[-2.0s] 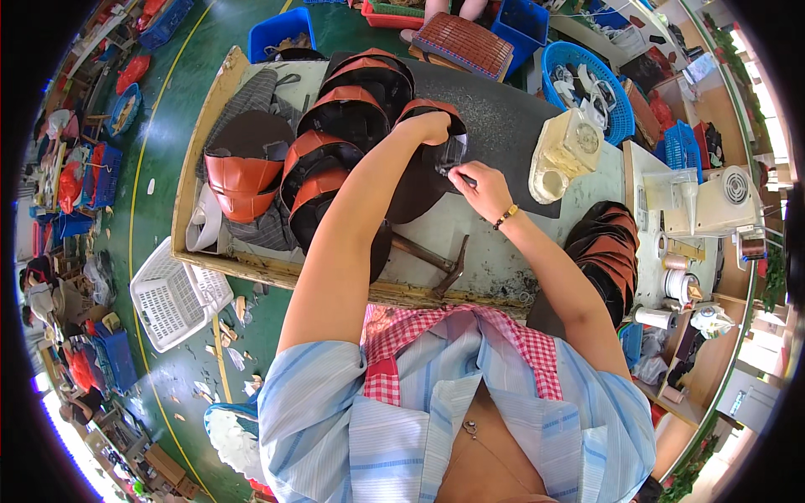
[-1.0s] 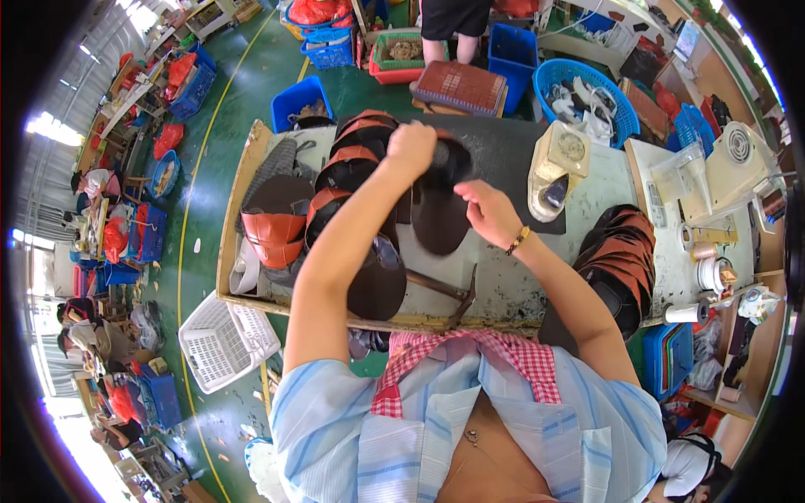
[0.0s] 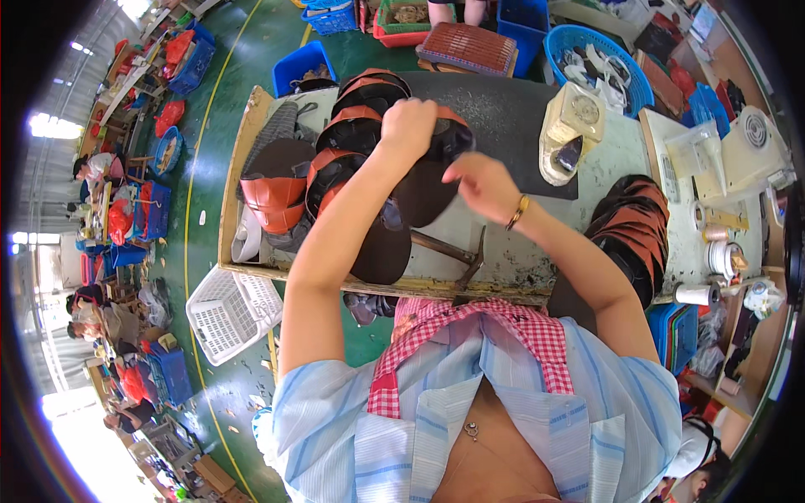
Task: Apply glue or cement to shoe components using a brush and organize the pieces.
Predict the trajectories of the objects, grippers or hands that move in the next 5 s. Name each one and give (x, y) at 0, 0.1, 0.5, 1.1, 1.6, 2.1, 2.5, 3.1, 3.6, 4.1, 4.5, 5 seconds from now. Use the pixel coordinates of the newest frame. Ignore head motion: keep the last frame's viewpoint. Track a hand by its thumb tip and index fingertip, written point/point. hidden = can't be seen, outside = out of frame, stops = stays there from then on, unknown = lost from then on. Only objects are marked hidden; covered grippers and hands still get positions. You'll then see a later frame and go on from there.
brown leather shoe upper: (434, 170) (430, 168) (435, 178) (438, 173) (436, 181) (368, 259) (358, 237) stops
brown leather shoe upper: (275, 176) (275, 176) (275, 176) (275, 176) (275, 176) (275, 176) (268, 181) (286, 130) (471, 146) (464, 152) (449, 156) (452, 161)
left hand: (422, 123)/(428, 110) (432, 128)/(434, 119) (438, 148)/(450, 129) (441, 144)/(455, 130) (436, 143)/(449, 129) (338, 221)/(339, 209) (312, 184)/(291, 171) (339, 152)/(327, 138) (431, 189)/(430, 173) (435, 184)/(434, 180) (433, 170)/(427, 161) (455, 188)/(457, 166)
right hand: (464, 181)/(452, 177) (478, 145)/(464, 145) (456, 169)/(438, 154) (450, 210)/(433, 169) (449, 230)/(434, 193) (467, 207)/(464, 201) (463, 220)/(456, 218) (487, 201)/(478, 198) (479, 172)/(459, 155) (476, 167)/(459, 164) (455, 135)/(441, 118) (481, 173)/(473, 160)

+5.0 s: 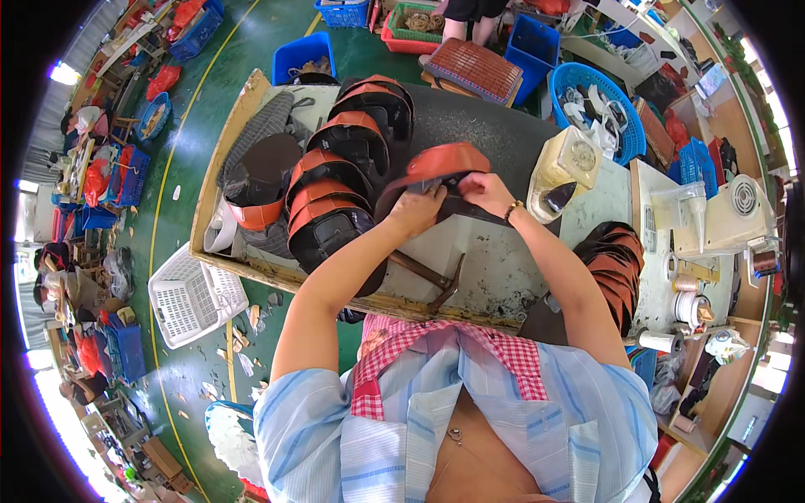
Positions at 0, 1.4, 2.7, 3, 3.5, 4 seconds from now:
brown leather shoe upper: (440, 182) (422, 194) (342, 253) stops
brown leather shoe upper: (260, 181) (260, 181) (440, 156) (445, 153) (445, 161) (424, 192)
left hand: (438, 210)/(444, 188) (413, 158)/(413, 145) (413, 199)/(412, 191) (420, 205)/(423, 192) (419, 206)/(417, 198) (407, 169)/(404, 166)
right hand: (467, 198)/(461, 184) (472, 242)/(442, 225) (492, 194)/(477, 185) (447, 194)/(429, 179) (474, 200)/(459, 176) (458, 183)/(436, 163)

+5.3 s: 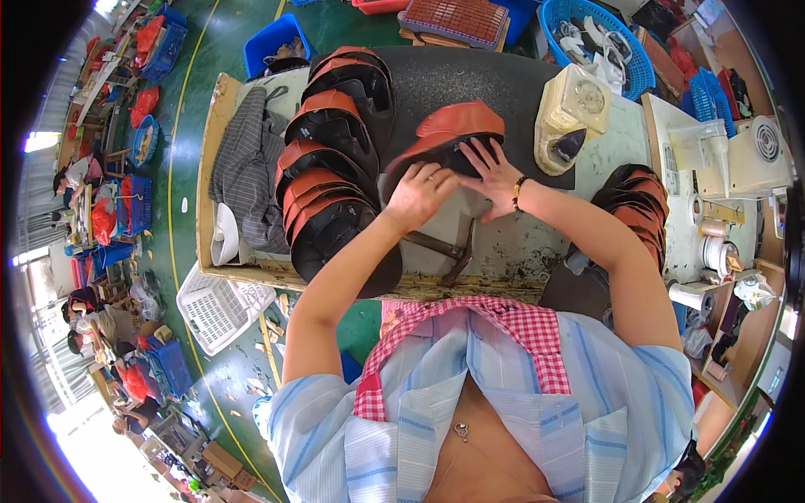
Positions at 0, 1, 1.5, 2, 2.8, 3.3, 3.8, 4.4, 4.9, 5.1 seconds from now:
brown leather shoe upper: (443, 151) (361, 258) (360, 261) (330, 228) (338, 243) (326, 225) hidden hidden hidden hidden
nested row of brown shoe uppers: (331, 161) (334, 176) (351, 172) (322, 165) (336, 167) (332, 160) (336, 144) (318, 131) (443, 181) (497, 219)
thick stack of brown shoe uppers: (625, 224) (625, 224) (625, 224) (625, 224) (625, 224) (625, 224) (625, 224) (625, 224) (625, 224) (609, 254)
left hand: (445, 190)/(453, 179) (316, 264)/(304, 255) (326, 220)/(305, 185) (308, 208)/(286, 174) (311, 179)/(297, 157) (297, 180)/(264, 157) (316, 128)/(316, 89) (316, 98)/(307, 57) (426, 124)/(436, 112) (503, 158)/(514, 155)
right hand: (485, 217)/(453, 168) (460, 237)/(449, 225) (566, 238)/(565, 231) (523, 334)/(526, 324) (430, 286)/(436, 246) (338, 195)/(353, 168) (390, 117)/(411, 102) (363, 89)/(368, 73) (588, 241)/(634, 215) (630, 258)/(665, 244)

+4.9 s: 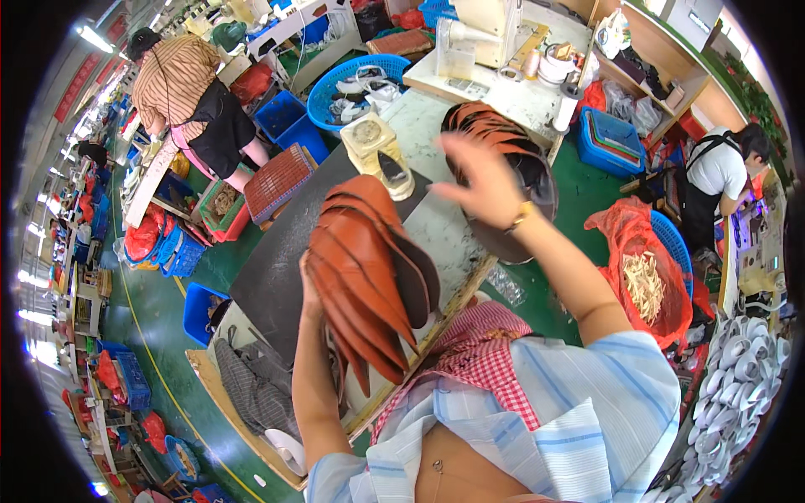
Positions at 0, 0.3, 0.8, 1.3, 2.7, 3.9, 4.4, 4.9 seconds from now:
nested row of brown shoe uppers: (367, 277) (414, 255) (439, 238) (444, 238) (448, 182) hidden hidden hidden
thick stack of brown shoe uppers: (503, 170) (500, 176) (498, 176) (501, 171) (500, 116) stops
left hand: (320, 258)/(319, 246) (375, 223)/(380, 213) (415, 206)/(414, 199) (420, 210)/(418, 204) (441, 164)/(429, 139) (573, 260)/(572, 252) (534, 271)/(530, 262) (570, 276)/(565, 267)
right hand: (442, 192)/(435, 144) (511, 158)/(515, 120) (517, 161)/(513, 136) (514, 126)/(498, 116) (516, 150)/(512, 133) (731, 254)/(737, 246) (731, 257)/(736, 250) (734, 258)/(732, 255)

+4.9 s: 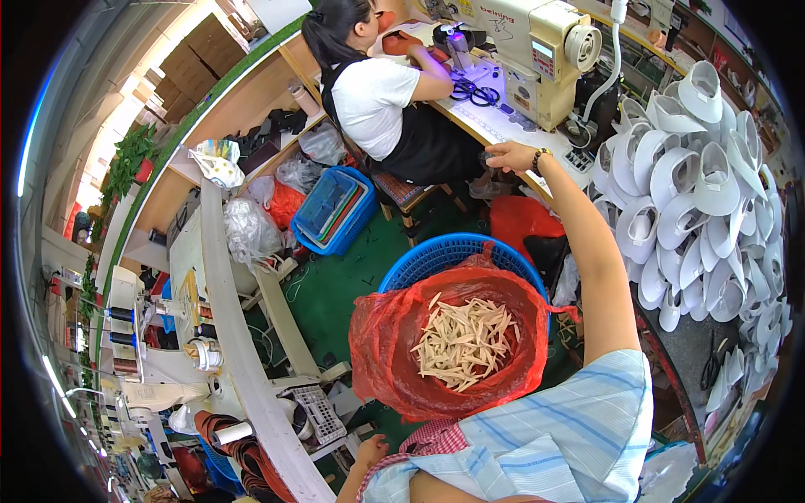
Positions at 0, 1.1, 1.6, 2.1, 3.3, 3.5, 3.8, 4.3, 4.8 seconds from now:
small bunch of brown strapped shoe uppers: hidden hidden hidden hidden (357, 158) (357, 158) (402, 164) (397, 231) (395, 320)
left hand: (390, 447)/(384, 438) (399, 452)/(395, 444) (402, 456)/(398, 450) (404, 455)/(400, 449) (408, 453)/(406, 446) (408, 453)/(405, 446) (409, 453)/(406, 446) (414, 413)/(410, 401) (423, 372)/(414, 347)
right hand: (487, 164)/(486, 150) (487, 170)/(486, 162) (480, 180)/(480, 169) (487, 186)/(488, 176) (480, 174)/(482, 142) (466, 168)/(466, 103) (454, 154)/(466, 85) (443, 201)/(447, 193) (459, 281)/(453, 262)

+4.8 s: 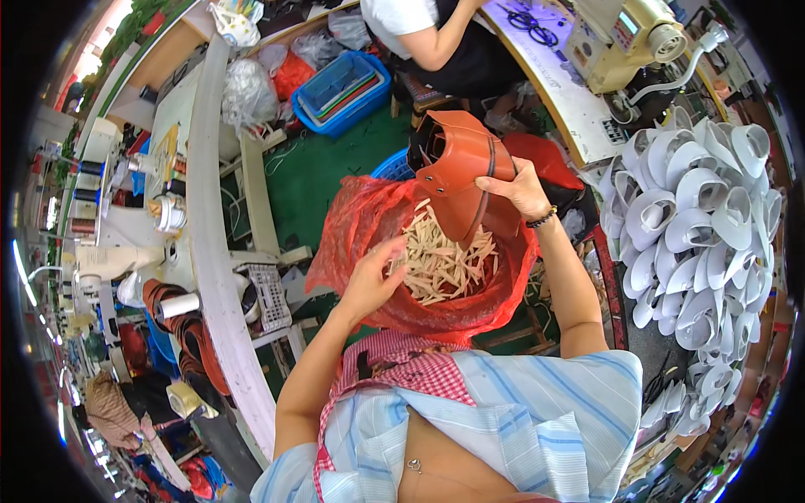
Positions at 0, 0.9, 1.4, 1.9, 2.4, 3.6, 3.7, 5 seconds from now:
small bunch of brown strapped shoe uppers: (459, 166) (380, 247) (368, 286) (306, 334) (284, 472) (298, 374) (290, 376) outside
brown strapped shoe upper: hidden (489, 34) (468, 115) (461, 211) (377, 388) (324, 329) (303, 336) (261, 485)
left hand: (406, 268)/(404, 238) (347, 270)/(319, 237) (336, 310)/(310, 269) (323, 323)/(294, 291) (340, 392)/(312, 341) (312, 385)/(289, 343) (302, 389)/(278, 345) (249, 493)/(238, 491)
right hand: (480, 181)/(477, 161) (472, 114)/(482, 89) (493, 114)/(442, 63) (478, 211)/(473, 201) (373, 380)/(353, 348) (365, 340)/(354, 304) (348, 342)/(333, 308) (277, 476)/(270, 478)

